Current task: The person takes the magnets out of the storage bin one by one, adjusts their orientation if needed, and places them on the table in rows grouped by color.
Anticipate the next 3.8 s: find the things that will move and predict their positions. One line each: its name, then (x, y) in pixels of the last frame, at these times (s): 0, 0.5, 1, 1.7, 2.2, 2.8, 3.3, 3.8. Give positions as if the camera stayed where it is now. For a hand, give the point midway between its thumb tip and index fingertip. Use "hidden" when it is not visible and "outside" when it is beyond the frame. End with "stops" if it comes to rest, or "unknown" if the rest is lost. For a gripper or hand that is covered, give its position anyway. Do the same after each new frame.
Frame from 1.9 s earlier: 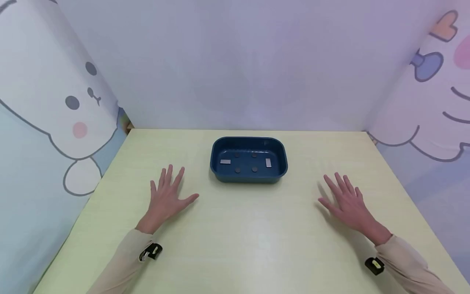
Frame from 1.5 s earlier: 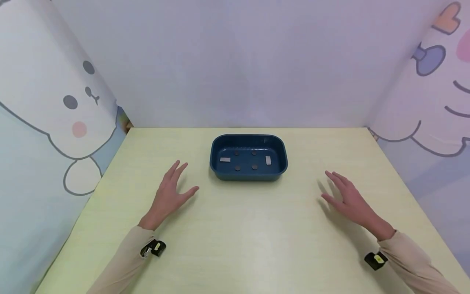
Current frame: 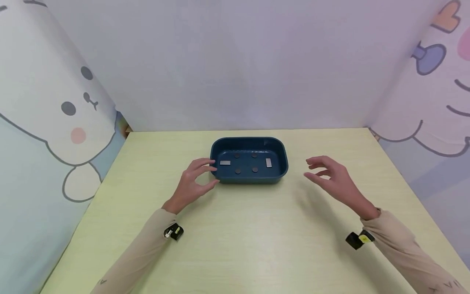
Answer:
right hand: (309, 169) (301, 165) (290, 160) (278, 157) (272, 159) (263, 161) (260, 164) (256, 169)

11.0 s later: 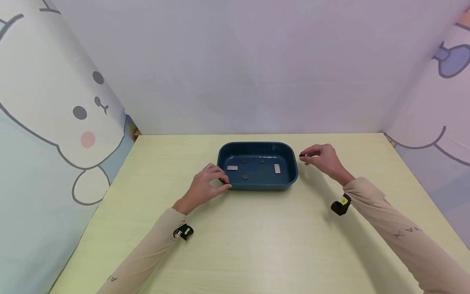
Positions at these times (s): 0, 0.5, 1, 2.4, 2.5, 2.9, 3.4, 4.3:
right hand: (302, 157) (301, 158) (301, 160) (302, 160) (303, 159) (304, 157) (306, 153) (295, 149)

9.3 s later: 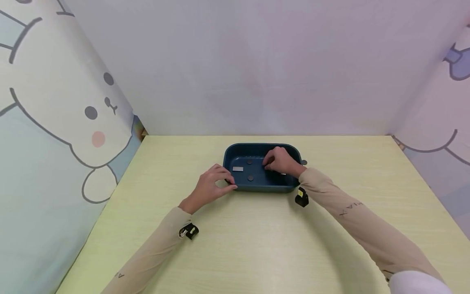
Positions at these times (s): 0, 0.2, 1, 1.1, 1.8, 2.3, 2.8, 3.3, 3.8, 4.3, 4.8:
small round dark magnet: (265, 166) (265, 163) (269, 160) (270, 159) (277, 159) (283, 161) (292, 159) (297, 160) (301, 159) (306, 159) (311, 158)
right hand: (265, 167) (267, 164) (271, 161) (271, 161) (279, 161) (285, 162) (294, 161) (299, 160) (304, 161) (309, 159) (314, 160)

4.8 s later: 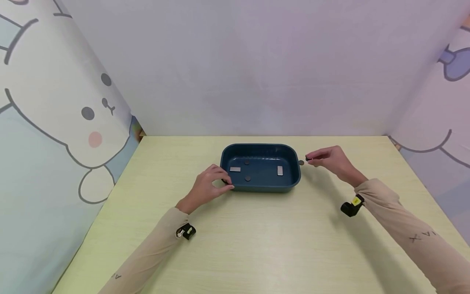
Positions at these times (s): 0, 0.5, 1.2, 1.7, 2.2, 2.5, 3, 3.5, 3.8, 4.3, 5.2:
right hand: (310, 160) (313, 160) (316, 164) (315, 165) (315, 164) (316, 164) (318, 160) (316, 157) (312, 155) (303, 154) (283, 163)

